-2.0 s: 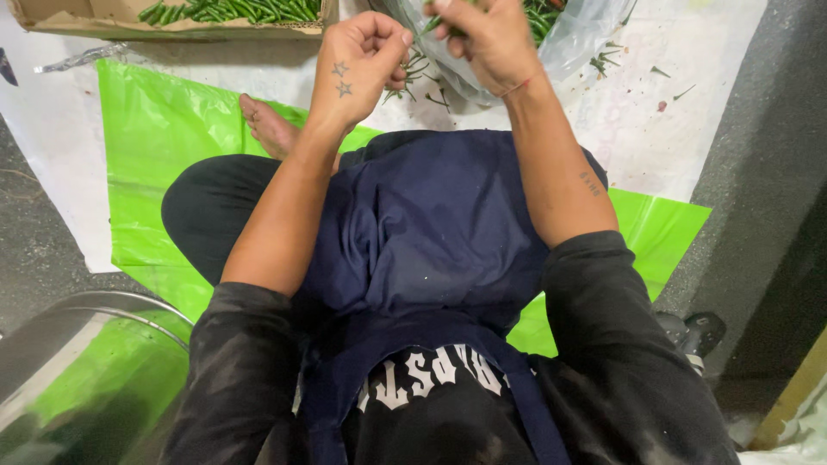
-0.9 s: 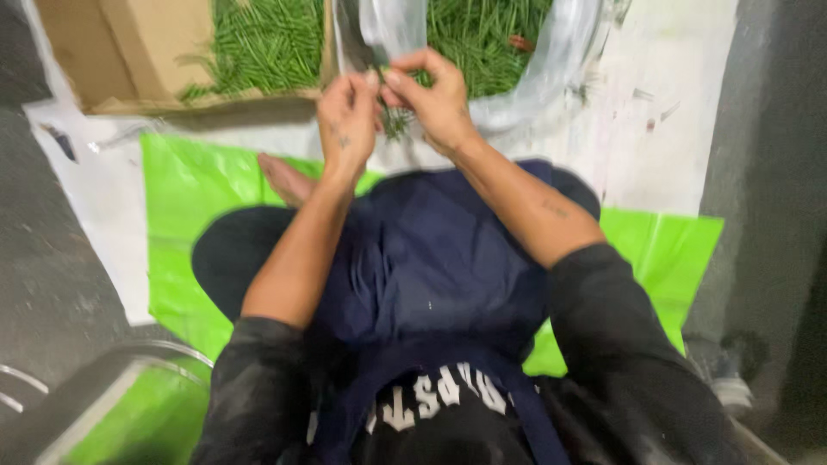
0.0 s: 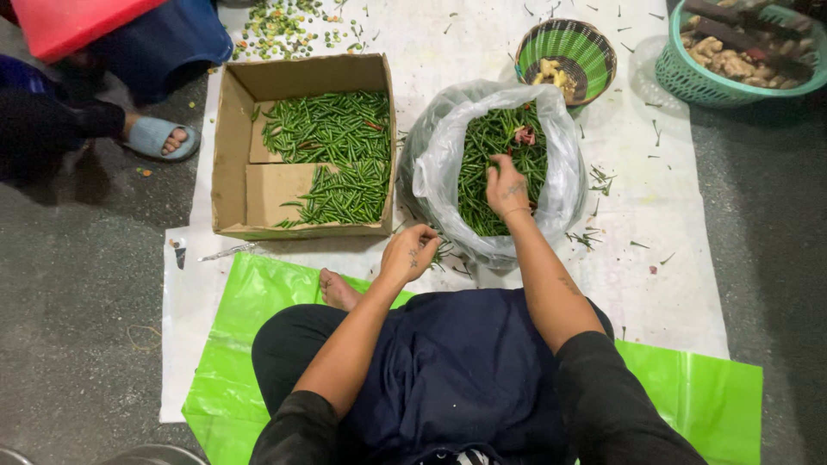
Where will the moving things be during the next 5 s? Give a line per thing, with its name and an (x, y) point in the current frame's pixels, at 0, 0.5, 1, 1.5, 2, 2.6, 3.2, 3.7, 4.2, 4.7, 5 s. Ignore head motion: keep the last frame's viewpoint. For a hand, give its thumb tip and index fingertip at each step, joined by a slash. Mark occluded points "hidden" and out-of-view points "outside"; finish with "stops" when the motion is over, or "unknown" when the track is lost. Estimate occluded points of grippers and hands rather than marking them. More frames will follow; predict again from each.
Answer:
handful of green chilies: (488, 184) (485, 175) (482, 198) (446, 225) (440, 223) (513, 183) (530, 198) hidden hidden hidden hidden
left hand: (437, 242)/(433, 237) (439, 243)/(435, 238) (429, 220)/(431, 219) (429, 220)/(433, 217) (420, 211)/(420, 212) (425, 219)/(425, 212) (390, 189)/(394, 185) (310, 160)/(315, 157) (320, 161)/(326, 158) (326, 165)/(332, 163) (345, 169)/(351, 167)
right hand: (489, 169)/(491, 159) (480, 179)/(484, 171) (476, 179)/(474, 188) (443, 217)/(444, 224) (439, 205)/(436, 211) (528, 160)/(514, 163) (553, 175)/(535, 179) (464, 60)/(466, 52) (493, 182)/(510, 154) (480, 176)/(484, 172) (489, 164)/(493, 150)

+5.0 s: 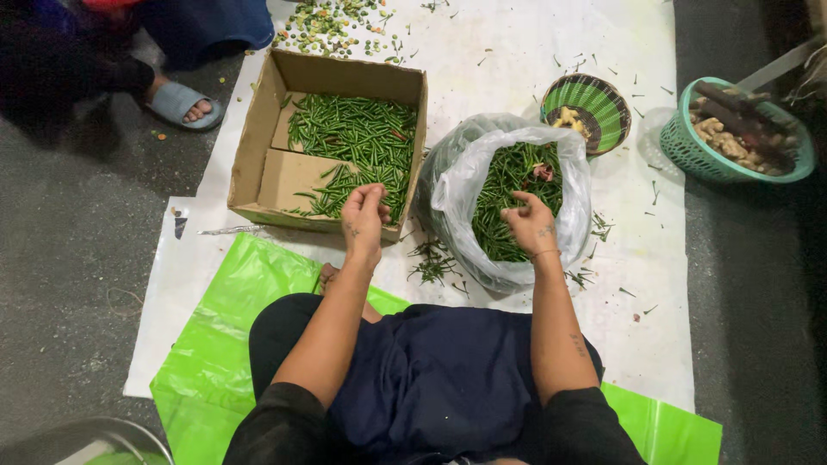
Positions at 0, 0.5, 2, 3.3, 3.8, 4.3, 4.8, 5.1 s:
handful of green chilies: (517, 207) (466, 213) hidden (455, 230) (457, 238) (446, 237) hidden hidden
left hand: (377, 189)/(382, 189) (448, 232)/(448, 230) (441, 231)/(438, 224) (445, 226)/(446, 223) (444, 227)/(447, 230) (440, 223)/(437, 225) (441, 232)/(441, 221) (443, 232)/(445, 222)
right hand: (506, 211)/(510, 199) (468, 215)/(469, 200) (481, 220)/(494, 220) (451, 232)/(450, 238) (458, 226)/(452, 242) (453, 225)/(443, 240) (488, 219)/(498, 215) (480, 219)/(491, 218)

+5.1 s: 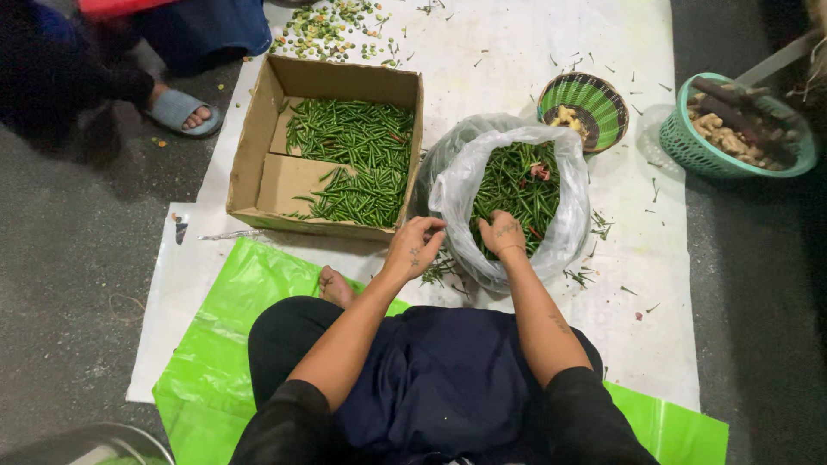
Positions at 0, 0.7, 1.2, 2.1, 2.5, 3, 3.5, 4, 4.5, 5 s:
handful of green chilies: hidden hidden (507, 214) (510, 206) (462, 225) (462, 233) (462, 236) (458, 237) stops
left hand: (442, 235)/(443, 226) (441, 234)/(443, 226) (441, 233)/(444, 224) (442, 237)/(444, 228) (449, 243)/(448, 243) (440, 236)/(443, 242) (438, 234)/(441, 240) (438, 243)/(437, 246) stops
right hand: (480, 222)/(491, 220) (494, 213)/(506, 216) (499, 218)/(501, 220) (501, 204)/(494, 210) (455, 224)/(442, 228) (453, 228)/(453, 235) (450, 228)/(453, 231) (455, 230)/(454, 235) (457, 237)/(455, 242) (450, 236)/(449, 239)

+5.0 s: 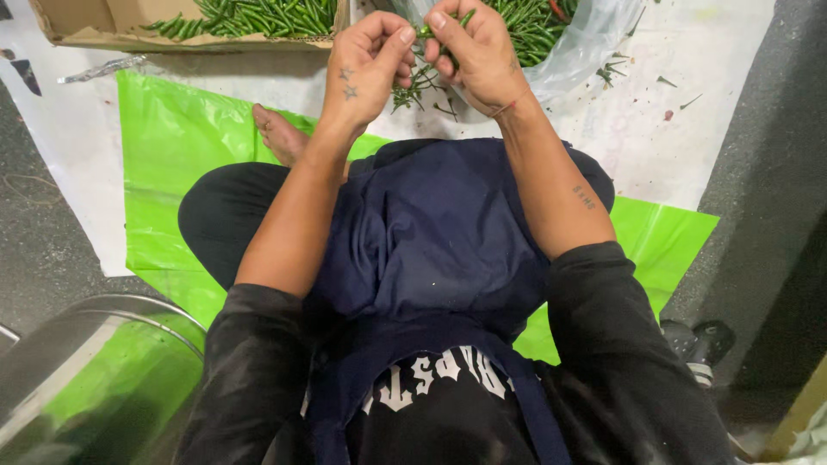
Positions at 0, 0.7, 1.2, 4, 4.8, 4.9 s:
handful of green chilies: (445, 28) (442, 29) (434, 29) outside (511, 6) (466, 28)
left hand: (409, 31)/(412, 39) (415, 45)/(418, 47) (412, 49)/(412, 56) (418, 74)/(413, 52) (414, 50)/(416, 33) (413, 43)/(417, 32)
right hand: (436, 17)/(435, 23) (454, 11)/(435, 1) (423, 34)/(422, 20) outside outside (453, 33)/(451, 24)

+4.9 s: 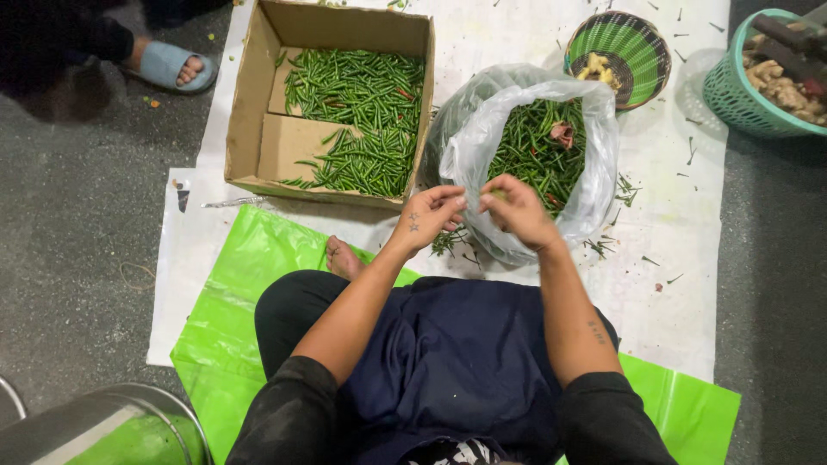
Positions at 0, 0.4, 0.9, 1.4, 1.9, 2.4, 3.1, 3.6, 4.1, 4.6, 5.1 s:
handful of green chilies: (498, 198) (485, 201) (477, 208) (470, 213) (471, 200) (482, 204) (485, 192) (477, 194) (472, 203) (507, 190) (514, 192)
left hand: (460, 202)/(463, 196) (455, 198)/(457, 200) (447, 193)/(449, 189) (472, 214)/(471, 201) (455, 190)/(456, 190) (440, 183)/(442, 187) (460, 200)/(458, 203) (467, 206)/(463, 201) (458, 199)/(454, 203) (445, 202)/(442, 205) (443, 220)/(451, 211)
right hand: (488, 199)/(487, 194) (470, 201)/(469, 199) (477, 195)/(470, 194) (476, 185)/(455, 202) (471, 193)/(468, 192) (485, 190)/(478, 191) (515, 175)/(482, 174) (489, 179)/(479, 178) (472, 200)/(473, 197) (516, 177)/(506, 168) (524, 181)/(534, 182)

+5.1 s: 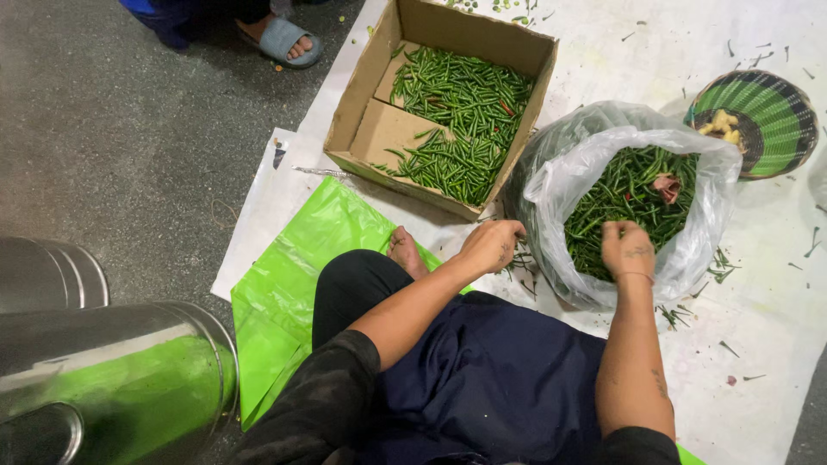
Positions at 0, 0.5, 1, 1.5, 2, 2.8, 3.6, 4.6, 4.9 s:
handful of green chilies: (593, 228) (596, 231) (629, 225) (607, 232) (550, 237) (552, 246) (546, 238) (537, 250) (549, 246)
left hand: (511, 238)/(522, 232) (525, 246)/(527, 231) (528, 241)/(529, 226) (531, 240)/(534, 226) (541, 227)/(546, 222) (537, 224)/(540, 225) (533, 212)/(535, 214) (532, 229)/(527, 230) (534, 236)/(534, 241)
right hand: (605, 220)/(615, 224) (585, 228)/(597, 224) (641, 210)/(632, 217) (601, 216)/(605, 225) (547, 239)/(541, 245) (549, 229)/(540, 241) (548, 223)/(538, 236) (540, 237)/(535, 242) (542, 239)/(538, 241)

